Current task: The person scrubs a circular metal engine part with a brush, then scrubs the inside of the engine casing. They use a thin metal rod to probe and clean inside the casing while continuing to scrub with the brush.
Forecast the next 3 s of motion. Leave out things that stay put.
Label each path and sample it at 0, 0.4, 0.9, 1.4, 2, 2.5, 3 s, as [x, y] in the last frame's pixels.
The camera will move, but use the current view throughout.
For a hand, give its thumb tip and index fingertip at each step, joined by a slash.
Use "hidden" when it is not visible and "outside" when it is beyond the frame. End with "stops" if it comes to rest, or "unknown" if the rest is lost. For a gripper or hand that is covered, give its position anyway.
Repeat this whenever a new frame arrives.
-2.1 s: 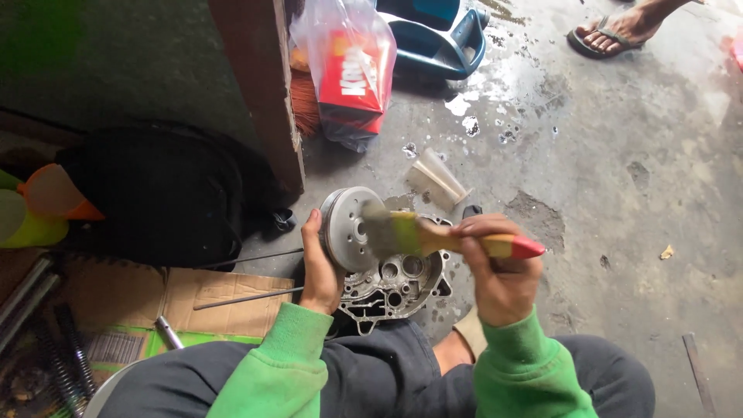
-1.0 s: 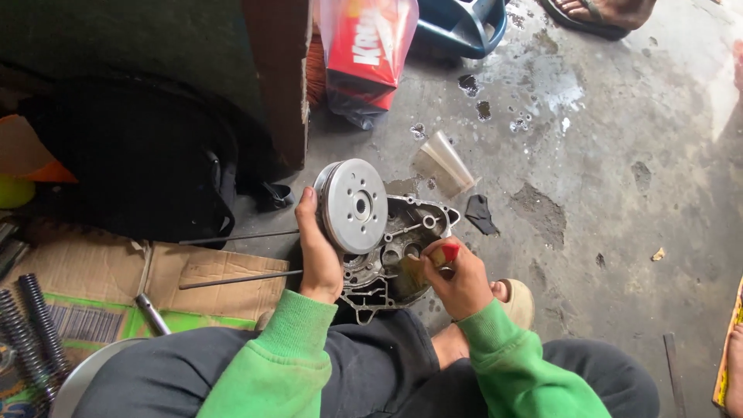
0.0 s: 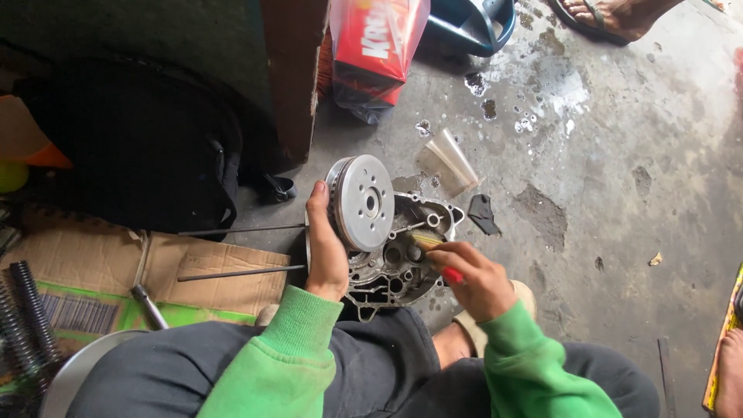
round silver metal clutch part: [362, 203] [361, 202] [345, 192] [350, 196] [340, 194] [365, 206] [363, 224]
paintbrush with red-tipped wooden handle: [434, 254] [443, 261] [456, 241] [432, 213] [433, 214] [468, 204] [495, 201]
left hand: [316, 189]/[327, 179] [315, 189]/[322, 179] [295, 174]/[316, 158] [302, 179]/[328, 168] [292, 182]/[316, 165] [333, 180]/[352, 170] [333, 204]/[344, 186]
right hand: [442, 265]/[429, 259] [452, 276]/[442, 278] [466, 256]/[456, 247] [436, 220]/[433, 215] [433, 219]/[431, 213] [489, 198]/[482, 191] [498, 198]/[496, 187]

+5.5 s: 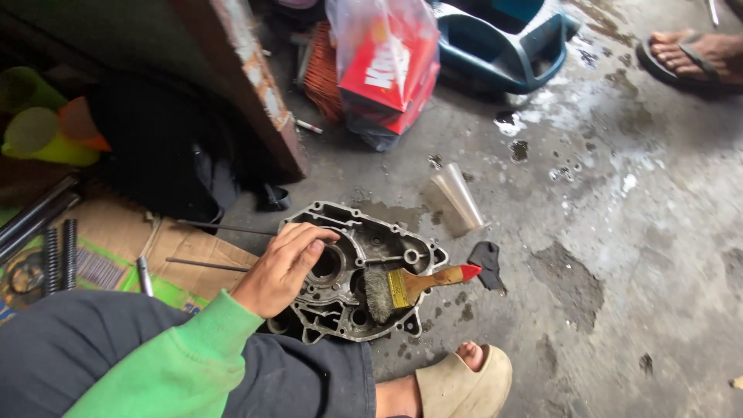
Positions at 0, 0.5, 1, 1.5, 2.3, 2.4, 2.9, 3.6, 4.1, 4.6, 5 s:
paintbrush with red-tipped wooden handle: [419, 283] [419, 283] [419, 283] [388, 287] [365, 291] [373, 288] [338, 286] [302, 268] [316, 240] [314, 249] [343, 244]
metal engine casing with two long studs: [358, 272] [358, 272] [358, 272] [349, 270] [353, 272] [354, 271] [345, 273] [343, 272] [318, 273] [315, 273] [308, 275]
left hand: [316, 242]/[337, 239] [314, 242]/[334, 242] [314, 264]/[310, 262] [322, 275]/[321, 272] [313, 265]/[313, 266] [313, 263]/[313, 264] [283, 249]/[299, 245] [267, 237]/[280, 237] [257, 234]/[274, 229] [258, 237]/[273, 228] [243, 236]/[267, 231]

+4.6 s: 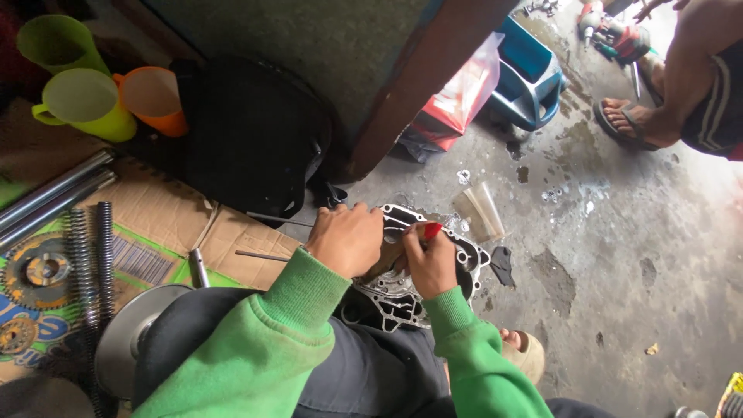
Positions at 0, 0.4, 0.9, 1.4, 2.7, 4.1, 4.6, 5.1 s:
paintbrush with red-tipped wooden handle: [404, 246] [451, 243] [433, 257] [446, 277] [471, 263] [472, 249] [472, 246] [457, 243]
left hand: [374, 234]/[373, 226] [365, 233]/[371, 229] [372, 234]/[371, 231] [391, 241]/[380, 236] [390, 251]/[381, 231] [391, 254]/[379, 243] [387, 259]/[375, 246] [389, 261]/[375, 243]
right hand: [410, 232]/[404, 238] [462, 245]/[452, 239] [441, 276]/[436, 268] [458, 278]/[447, 277] [487, 274]/[475, 277] [485, 259]/[479, 249] [482, 247]/[473, 243] [459, 239]/[460, 241]

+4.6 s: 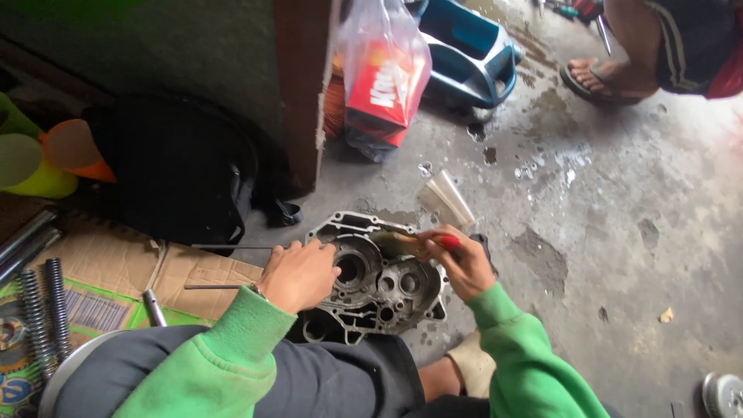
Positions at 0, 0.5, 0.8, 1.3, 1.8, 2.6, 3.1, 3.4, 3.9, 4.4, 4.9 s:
paintbrush with red-tipped wooden handle: [414, 243] [402, 241] [417, 243] [454, 240] [452, 262] [462, 274] [425, 272] [429, 283] [427, 298] [431, 275] [428, 271]
metal engine casing with two long studs: [371, 276] [369, 278] [369, 280] [360, 279] [363, 274] [381, 280] [384, 283] [390, 286] [389, 282] stops
left hand: [335, 270]/[326, 258] [335, 272]/[324, 255] [332, 272]/[321, 255] [259, 303]/[251, 283] [268, 291]/[256, 284] [277, 293]/[273, 287] [278, 289]/[276, 300] [292, 292]/[282, 300] [305, 285]/[293, 294] [301, 290]/[286, 286] [299, 291]/[287, 285]
right hand: [427, 241]/[418, 239] [405, 236]/[409, 238] [413, 247]/[409, 241] [463, 227]/[458, 225] [460, 248]/[464, 254] [472, 263]/[472, 274] [437, 294]/[433, 284] [437, 304]/[432, 296] [444, 325]/[437, 313] [444, 288]/[441, 275] [453, 271]/[436, 270]

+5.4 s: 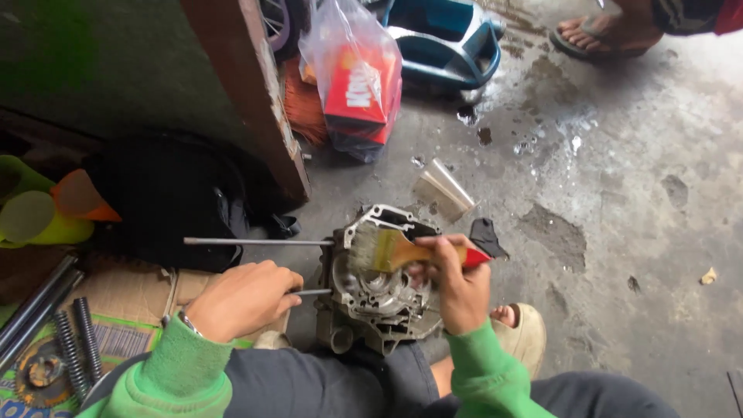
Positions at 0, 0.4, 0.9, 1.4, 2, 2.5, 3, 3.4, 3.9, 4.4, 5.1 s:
paintbrush with red-tipped wooden handle: [414, 251] [408, 255] [395, 269] [394, 272] [434, 266] [412, 285] [414, 277] [432, 285] [411, 270] [452, 271] [412, 264]
right hand: [442, 240]/[423, 245] [432, 241]/[415, 247] [415, 252]/[408, 264] [417, 253]/[412, 266] [463, 244]/[450, 259] [423, 274]/[418, 281] [428, 275]/[419, 279] [444, 291]/[439, 289] [431, 272]/[422, 270] [471, 266]/[456, 266] [423, 278]/[417, 269]

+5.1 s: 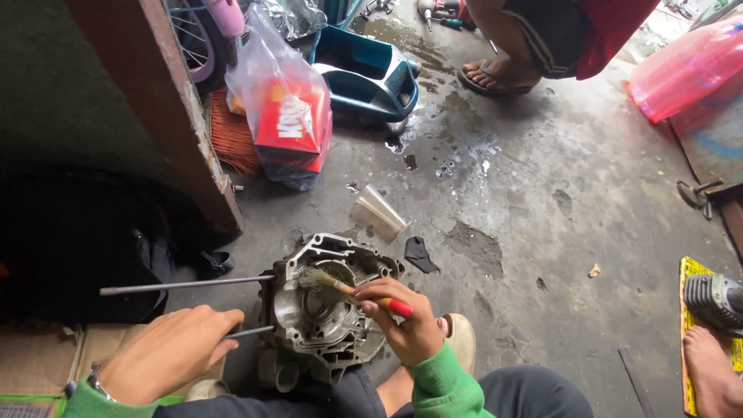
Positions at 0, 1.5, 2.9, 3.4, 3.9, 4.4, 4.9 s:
paintbrush with red-tipped wooden handle: [352, 293] [390, 288] [334, 231] [387, 282] [330, 335] [533, 338] [418, 329]
metal engine casing with two long studs: [329, 307] [333, 296] [341, 302] [341, 310] [356, 322] [357, 330] [322, 320]
left hand: [233, 349]/[214, 343] [236, 308]/[231, 309] [294, 267]/[296, 260] [326, 315]/[290, 236] [283, 283]/[296, 282] [253, 283]/[267, 305] [155, 247]/[178, 262]
right hand: [362, 305]/[357, 296] [400, 277]/[391, 284] [301, 227]/[326, 237] [361, 243]/[368, 254] [296, 326]/[294, 304] [569, 301]/[525, 309] [440, 338]/[421, 326]

